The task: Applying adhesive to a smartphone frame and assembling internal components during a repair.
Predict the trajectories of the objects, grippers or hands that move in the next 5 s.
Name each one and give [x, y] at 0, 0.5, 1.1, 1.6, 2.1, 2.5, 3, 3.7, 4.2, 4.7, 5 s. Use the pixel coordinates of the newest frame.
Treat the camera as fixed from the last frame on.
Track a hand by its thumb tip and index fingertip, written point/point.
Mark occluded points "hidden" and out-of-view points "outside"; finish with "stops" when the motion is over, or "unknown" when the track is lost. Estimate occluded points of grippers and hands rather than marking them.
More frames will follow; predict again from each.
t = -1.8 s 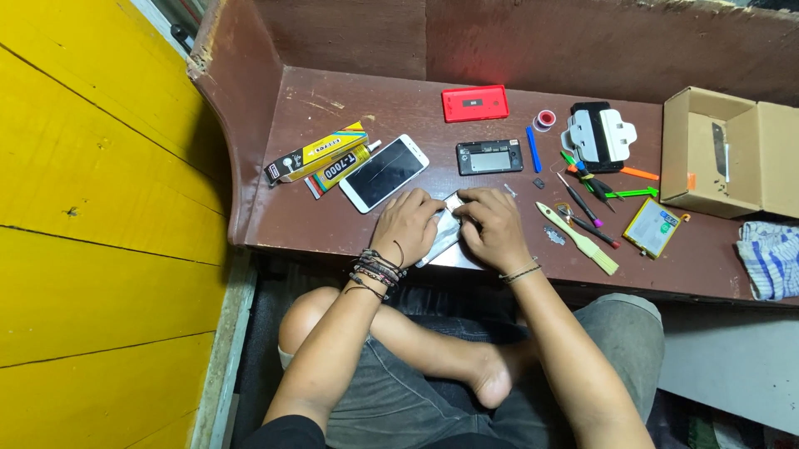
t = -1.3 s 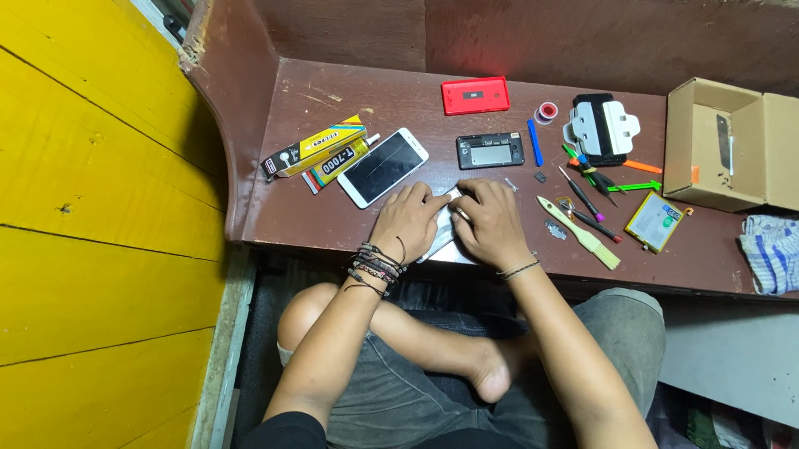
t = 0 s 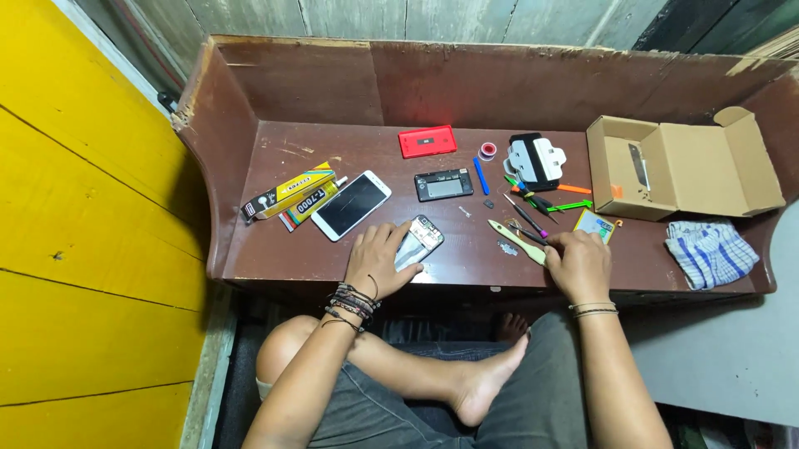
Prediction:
opened smartphone frame with silver interior: [412, 247] [421, 251] [433, 247] [435, 247] [432, 246] [433, 248] [435, 251] [424, 243] stops
black screwdriver with red cap: [529, 234] [535, 240] [531, 230] [550, 220] [558, 225] [510, 235] [478, 233] [452, 218] [413, 239] stops
left hand: [419, 270]/[408, 225] [424, 273]/[419, 231] [434, 270]/[436, 233] [444, 269]/[453, 240] [423, 255]/[420, 238] [417, 247]/[410, 233] [423, 254]/[415, 236] [387, 240]/[389, 236] stops
right hand: [548, 251]/[552, 244] [547, 251]/[551, 244] [539, 242]/[542, 238] [553, 234]/[554, 229] [560, 239]/[562, 230] [505, 253]/[497, 240] [480, 265]/[471, 246] [462, 225]/[455, 212] [419, 244]/[413, 240] stops

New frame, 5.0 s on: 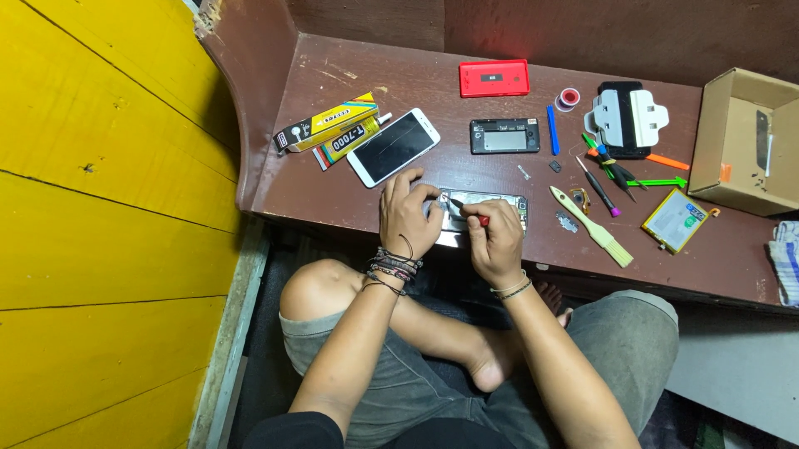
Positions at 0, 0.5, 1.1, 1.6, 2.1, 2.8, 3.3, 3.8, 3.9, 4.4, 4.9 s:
black screwdriver with red cap: [466, 210] [466, 208] [469, 208] [469, 209] [481, 203] [471, 211] stops
right hand: [472, 214]/[464, 207] [473, 215]/[466, 208] [475, 215]/[468, 207] [475, 214]/[467, 207] [492, 207]/[481, 204] [482, 218]/[477, 217] stops

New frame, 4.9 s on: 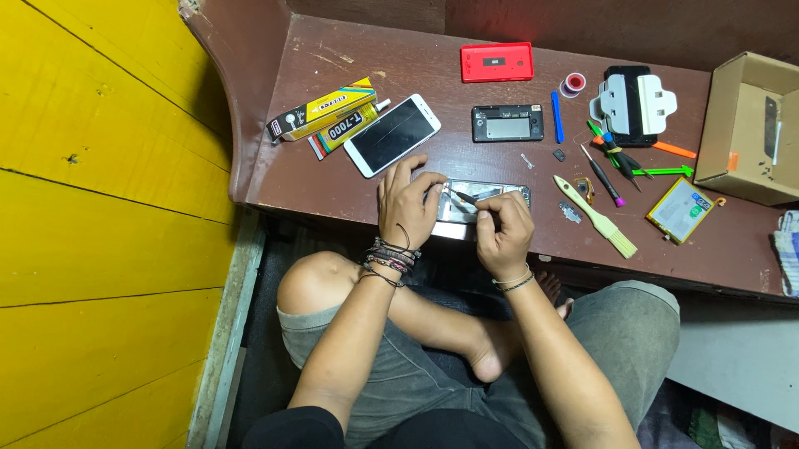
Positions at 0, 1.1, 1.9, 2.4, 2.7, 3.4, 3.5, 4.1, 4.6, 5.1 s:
opened smartphone frame with silver interior: [482, 203] [481, 207] [495, 213] stops
black screwdriver with red cap: [473, 201] hidden [577, 184] [645, 247] [656, 266] [644, 258] [636, 251] [647, 209] [553, 205] [542, 204]
left hand: [439, 188]/[443, 181] [442, 191]/[443, 187] [457, 173]/[472, 168] [526, 210]/[537, 202] [528, 216]/[542, 209] [533, 221]/[544, 215] [533, 220]/[543, 215] [505, 208]/[514, 203] [501, 216]/[504, 223] [484, 220]/[488, 227]
right hand: [484, 208]/[477, 207] [485, 211]/[477, 211] [573, 182]/[568, 171] [644, 250]/[628, 244] [637, 265]/[626, 258] [627, 256]/[617, 250] [626, 245]/[614, 239] [647, 201]/[635, 199] [540, 230]/[536, 211] [573, 204]/[583, 190]

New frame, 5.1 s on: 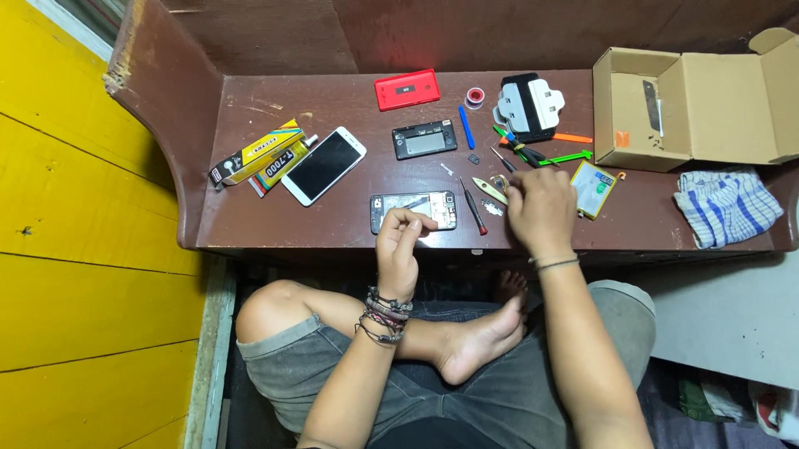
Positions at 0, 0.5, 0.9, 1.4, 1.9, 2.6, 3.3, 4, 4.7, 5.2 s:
black screwdriver with purple cap: [511, 168] [526, 169] [501, 195] [438, 214] [433, 211] [433, 210] [437, 210] [437, 210] [434, 208] [441, 202]
left hand: [416, 219]/[422, 225] [390, 216]/[404, 219] [392, 215]/[407, 220] [417, 241]/[419, 244] stops
right hand: [510, 194]/[515, 180] [535, 184]/[538, 176] [512, 205]/[507, 195] [448, 219]/[440, 198] [444, 218]/[439, 196] [445, 218]/[436, 197] [448, 218]/[440, 200] [449, 220]/[440, 201] [445, 216]/[435, 195] [453, 212]/[449, 192]

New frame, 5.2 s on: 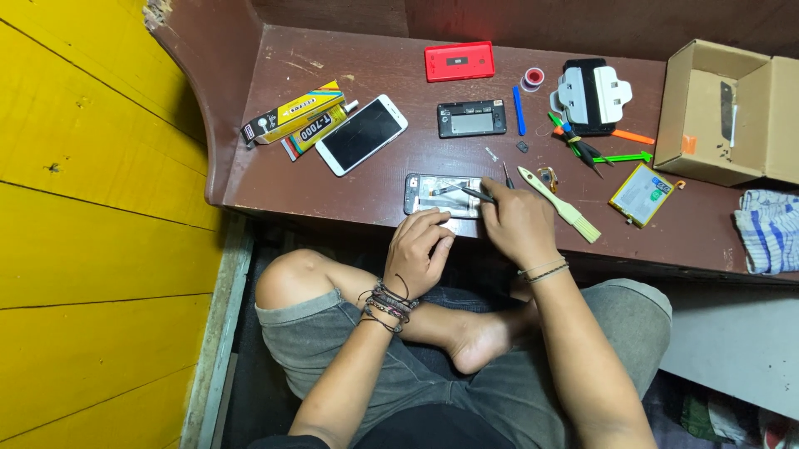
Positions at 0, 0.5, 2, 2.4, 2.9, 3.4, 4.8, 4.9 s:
black screwdriver with purple cap: [482, 196] [480, 199] [475, 199] [480, 195] [523, 178] [526, 178] [524, 215] [527, 219]
left hand: [453, 237]/[452, 238] [453, 236]/[452, 237] [467, 203]/[463, 206] [467, 201]/[463, 207] [469, 202]/[466, 206] [468, 202]/[466, 206] [463, 192]/[476, 186] [465, 195]/[478, 188]
right hand: [491, 207]/[487, 186] [488, 211]/[480, 192] [482, 210]/[473, 192] [482, 208]/[472, 191] [523, 191]/[515, 174] [527, 190]/[520, 173] [524, 221]/[524, 206] [523, 224]/[524, 207]

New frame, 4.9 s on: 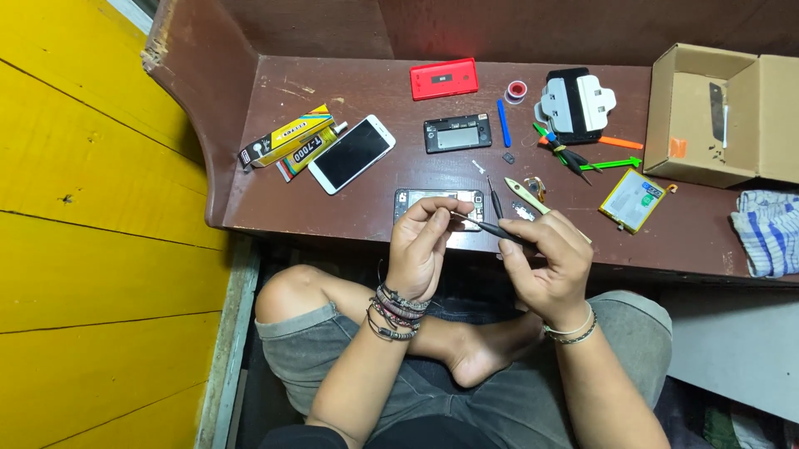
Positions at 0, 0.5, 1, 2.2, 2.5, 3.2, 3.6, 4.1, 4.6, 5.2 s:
black screwdriver with purple cap: [502, 232] [502, 233] [494, 235] [497, 224] [511, 190] [501, 177] [491, 173] stops
left hand: [443, 210]/[457, 202] [452, 216]/[462, 212] [449, 218]/[460, 215] [452, 219]/[461, 206] [457, 229]/[459, 202] [463, 232]/[461, 212] stops
right hand: [498, 237]/[499, 220] [501, 237]/[500, 223] [503, 238]/[491, 234] [502, 229]/[492, 222] [512, 198]/[516, 189] [500, 170]/[505, 162] [493, 167]/[501, 157] [486, 170]/[493, 160] stops

